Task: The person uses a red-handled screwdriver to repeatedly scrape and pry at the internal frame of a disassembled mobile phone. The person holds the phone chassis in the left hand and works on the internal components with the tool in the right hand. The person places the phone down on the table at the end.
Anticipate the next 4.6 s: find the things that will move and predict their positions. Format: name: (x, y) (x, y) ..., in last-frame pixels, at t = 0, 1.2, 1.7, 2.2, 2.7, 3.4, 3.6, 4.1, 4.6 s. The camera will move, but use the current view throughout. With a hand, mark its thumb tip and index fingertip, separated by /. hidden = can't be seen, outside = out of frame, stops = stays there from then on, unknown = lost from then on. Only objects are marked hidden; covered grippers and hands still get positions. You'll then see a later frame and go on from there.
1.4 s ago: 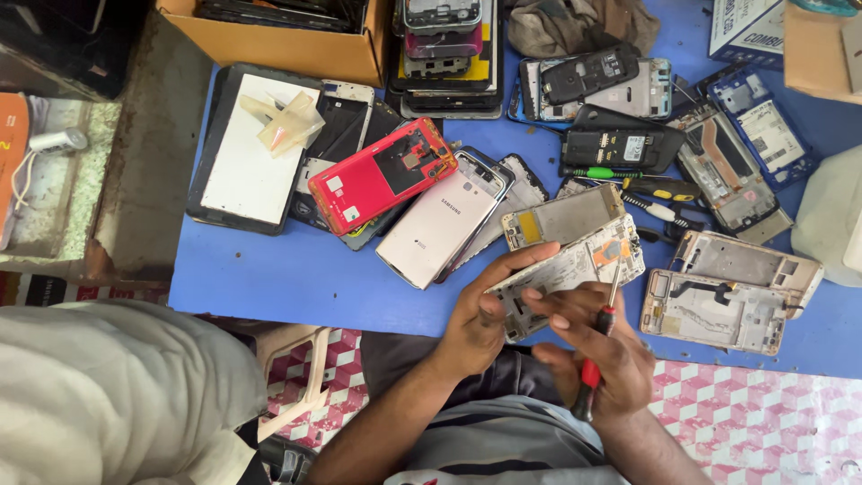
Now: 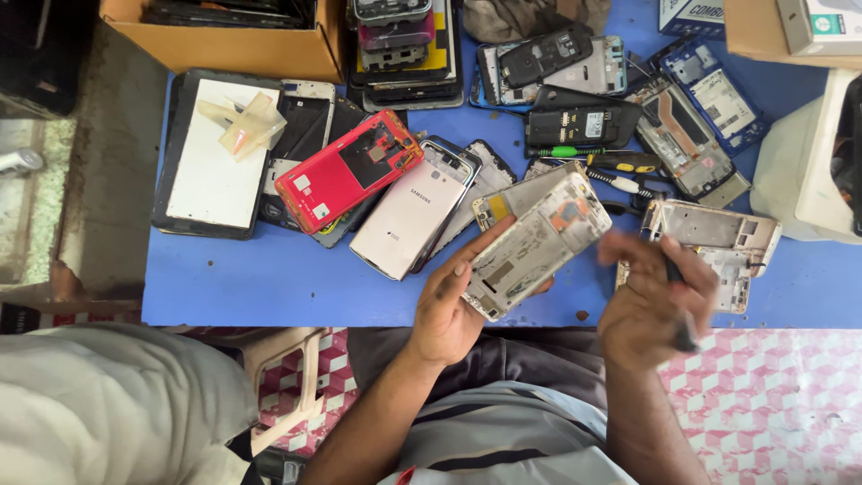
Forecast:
white phone chassis with black screen: (533, 244) (577, 351) (599, 391) (601, 385) (603, 380) (582, 272) (590, 282) (590, 295) (593, 239)
red-handled screwdriver: (677, 299) (670, 448) outside (696, 472) (687, 411) (676, 332) (673, 311) (665, 288) (676, 246)
left hand: (460, 264)/(511, 225) (391, 362)/(390, 336) (364, 347)/(348, 326) (341, 321)/(368, 315) (337, 337)/(365, 329) (379, 415)/(336, 371) (372, 414)/(335, 375) (401, 432)/(385, 380) (626, 223)/(644, 180)
right hand: (689, 306)/(666, 245) (601, 415)/(612, 420) (646, 468)/(656, 440) (653, 433)/(672, 404) (636, 337)/(640, 312) (639, 275)/(625, 262) (637, 276)/(635, 271) (629, 261)/(655, 277) (631, 213)/(660, 228)

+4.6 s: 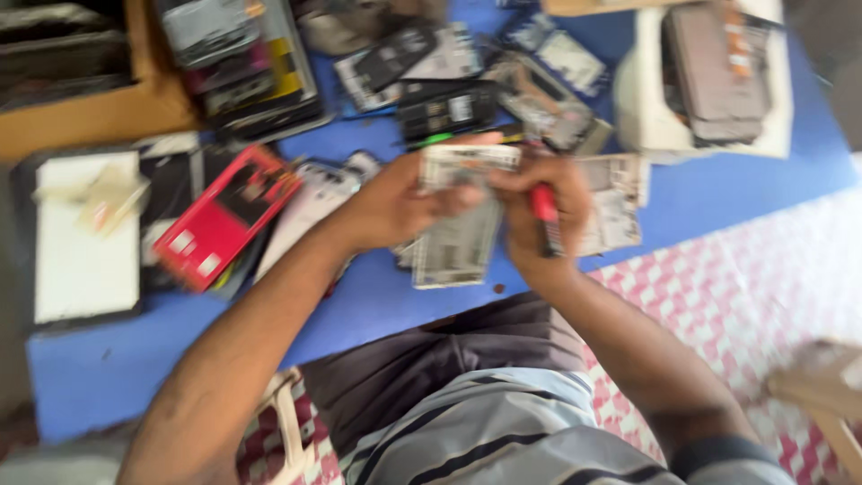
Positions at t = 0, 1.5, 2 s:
white phone chassis with black screen: (462, 216) (337, 136) (323, 161)
red-handled screwdriver: (541, 199) (435, 152) (393, 198)
left hand: (476, 195)/(494, 143) (237, 126)/(351, 111) (240, 139)/(348, 125)
right hand: (494, 177)/(521, 186) (411, 151)/(375, 136) (371, 195)/(353, 186)

